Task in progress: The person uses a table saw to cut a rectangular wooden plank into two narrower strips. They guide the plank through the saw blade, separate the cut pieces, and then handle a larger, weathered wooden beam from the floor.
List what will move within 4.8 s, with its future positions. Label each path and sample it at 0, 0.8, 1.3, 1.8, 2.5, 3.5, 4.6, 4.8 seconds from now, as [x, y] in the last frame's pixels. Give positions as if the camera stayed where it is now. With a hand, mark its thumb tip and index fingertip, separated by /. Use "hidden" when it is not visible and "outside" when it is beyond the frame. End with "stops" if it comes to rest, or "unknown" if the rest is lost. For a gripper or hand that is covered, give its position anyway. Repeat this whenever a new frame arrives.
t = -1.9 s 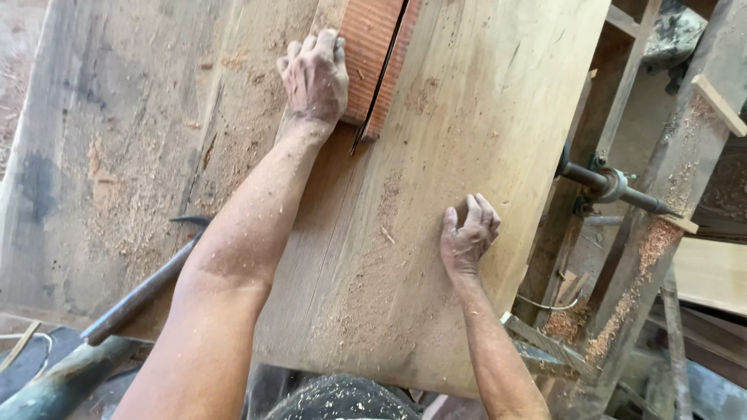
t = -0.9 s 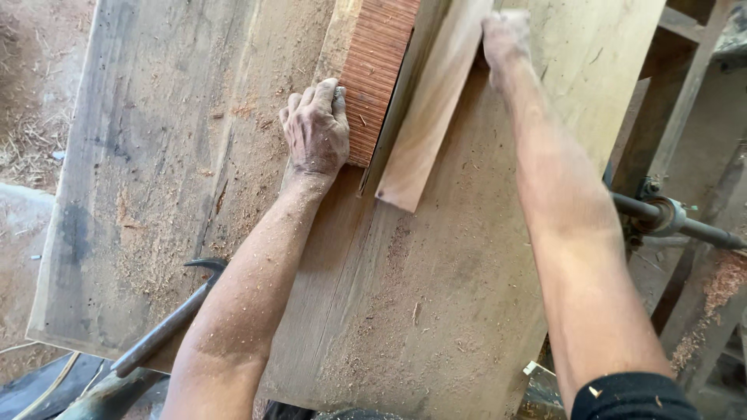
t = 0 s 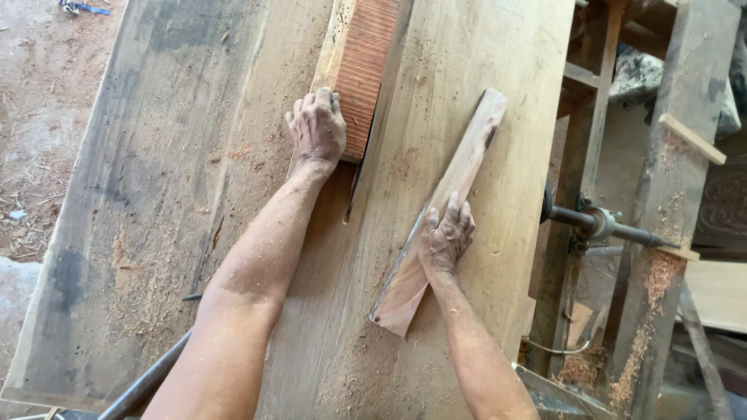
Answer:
thick reddish wooden plank: [365, 72] [384, 31] [395, 3] [340, 12] [253, 210] [290, 352] outside outside
thin wooden strip: [444, 208] [445, 211] [447, 212] [443, 213] [441, 193] hidden [387, 280] [387, 280]
left hand: [332, 94]/[330, 94] outside [406, 28]/outside outside [195, 384]/[197, 328] outside outside outside
right hand: [431, 212]/[457, 194] [433, 221]/[457, 203] [434, 223]/[458, 204] [432, 223]/[456, 204] [432, 191]/[458, 178] outside [334, 419]/[333, 397] [378, 419]/[370, 406]

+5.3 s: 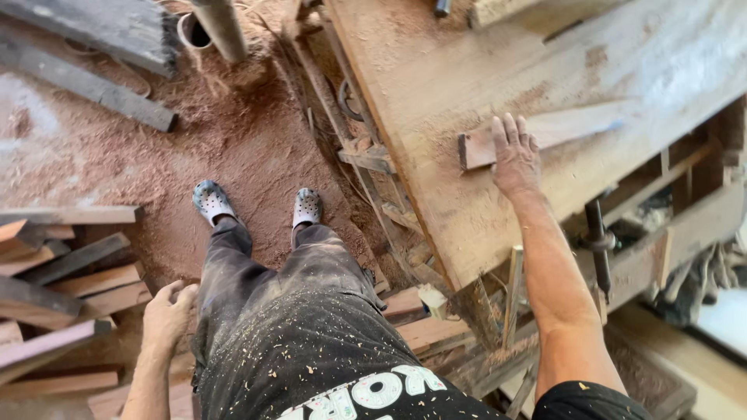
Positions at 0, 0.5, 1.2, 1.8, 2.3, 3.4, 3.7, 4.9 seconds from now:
thin wooden strip: [549, 131] [398, 179] outside stops
wide weathered grey beam: [99, 26] [99, 26] [99, 26] [99, 26] [99, 26] [142, 41] [138, 37] outside
left hand: [196, 282]/[179, 277] [188, 256]/[214, 248] outside [113, 398]/[121, 388] [161, 299]/[169, 294] [163, 258]/[142, 258] [172, 263]/[150, 266] outside/[25, 114]
right hand: [503, 163]/[496, 119] [294, 246]/[264, 211] outside [198, 193]/[208, 171] [178, 153]/[190, 147] [166, 50]/[189, 64] [163, 49]/[188, 66] [71, 121]/[94, 123]

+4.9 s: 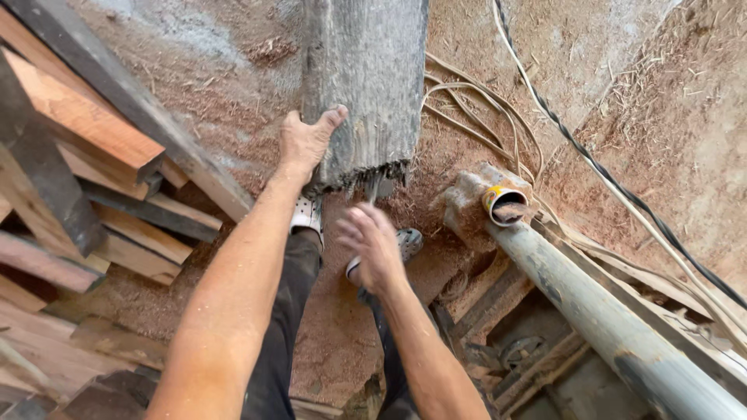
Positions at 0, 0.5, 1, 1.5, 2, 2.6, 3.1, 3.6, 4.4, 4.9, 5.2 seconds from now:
wide weathered grey beam: [365, 82] [300, 142] [212, 363] outside outside outside outside outside outside outside outside
left hand: [354, 101]/[316, 111] [292, 250]/[247, 247] outside/[277, 377] outside outside outside outside outside outside unknown
right hand: [361, 206]/[363, 200] [349, 238]/[339, 231] outside/[355, 399] outside outside outside outside outside outside outside outside

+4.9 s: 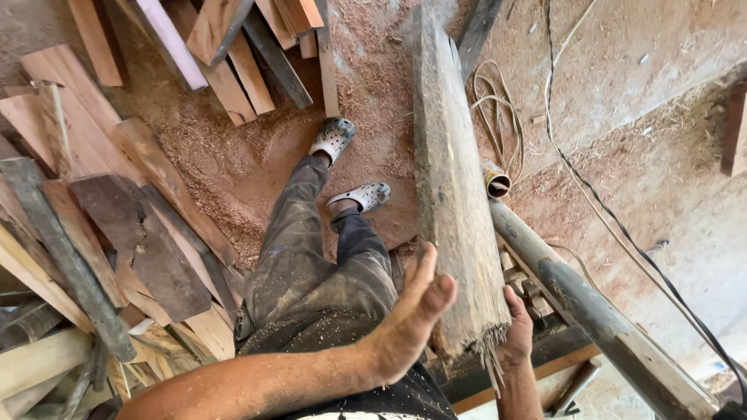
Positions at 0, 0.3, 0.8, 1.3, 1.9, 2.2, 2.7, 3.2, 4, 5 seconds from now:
wide weathered grey beam: [453, 187] [463, 197] [457, 219] [465, 218] [436, 195] [422, 202] [413, 189] [407, 200] [390, 182] [298, 187]
left hand: [433, 284]/[421, 251] [504, 362]/[467, 285] [470, 380]/[452, 302] [494, 343]/[459, 286] [354, 269]/[349, 240] [325, 268]/[335, 248] [332, 266]/[345, 268] [327, 259]/[323, 256] [278, 250]/[277, 231] [211, 240]/[214, 263]
right hand: [508, 288]/[482, 278] [460, 308]/[440, 296] [440, 324]/[424, 305] [447, 304]/[421, 290] [437, 273]/[409, 264] [441, 269]/[416, 257] [431, 270]/[409, 263] [439, 267]/[418, 261] [375, 260]/[345, 267] [286, 253]/[280, 265]

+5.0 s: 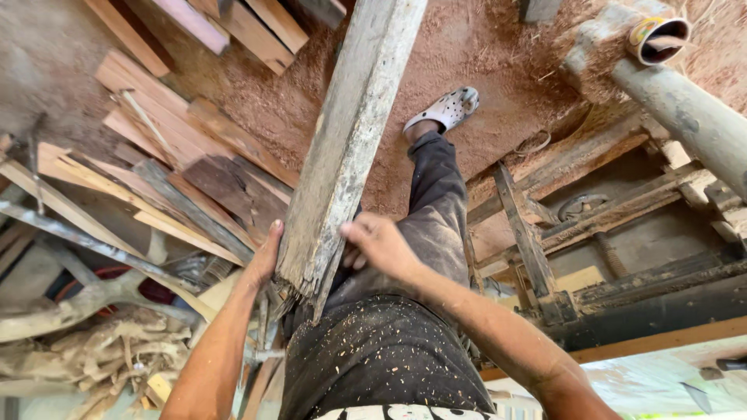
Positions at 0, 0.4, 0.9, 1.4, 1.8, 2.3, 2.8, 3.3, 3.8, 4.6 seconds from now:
wide weathered grey beam: [347, 134] [353, 145] [355, 137] [351, 143] [352, 130] [357, 110] [352, 102] [417, 117] [492, 175] [524, 287]
left hand: [279, 215]/[296, 229] [280, 222]/[292, 232] [277, 220]/[288, 227] [274, 223]/[278, 231] [274, 220]/[288, 232] [278, 213]/[282, 225] [261, 214]/[274, 227] [331, 231]/[335, 233] [421, 256]/[414, 258] [452, 258]/[438, 244]
right hand: [343, 226]/[343, 235] [389, 131]/[399, 94] [385, 136]/[381, 98] [388, 117]/[401, 106] [378, 110]/[396, 79] [378, 97]/[418, 70] [313, 189]/[361, 170] [413, 189]/[428, 166] [489, 254]/[514, 238] [533, 339]/[540, 322]

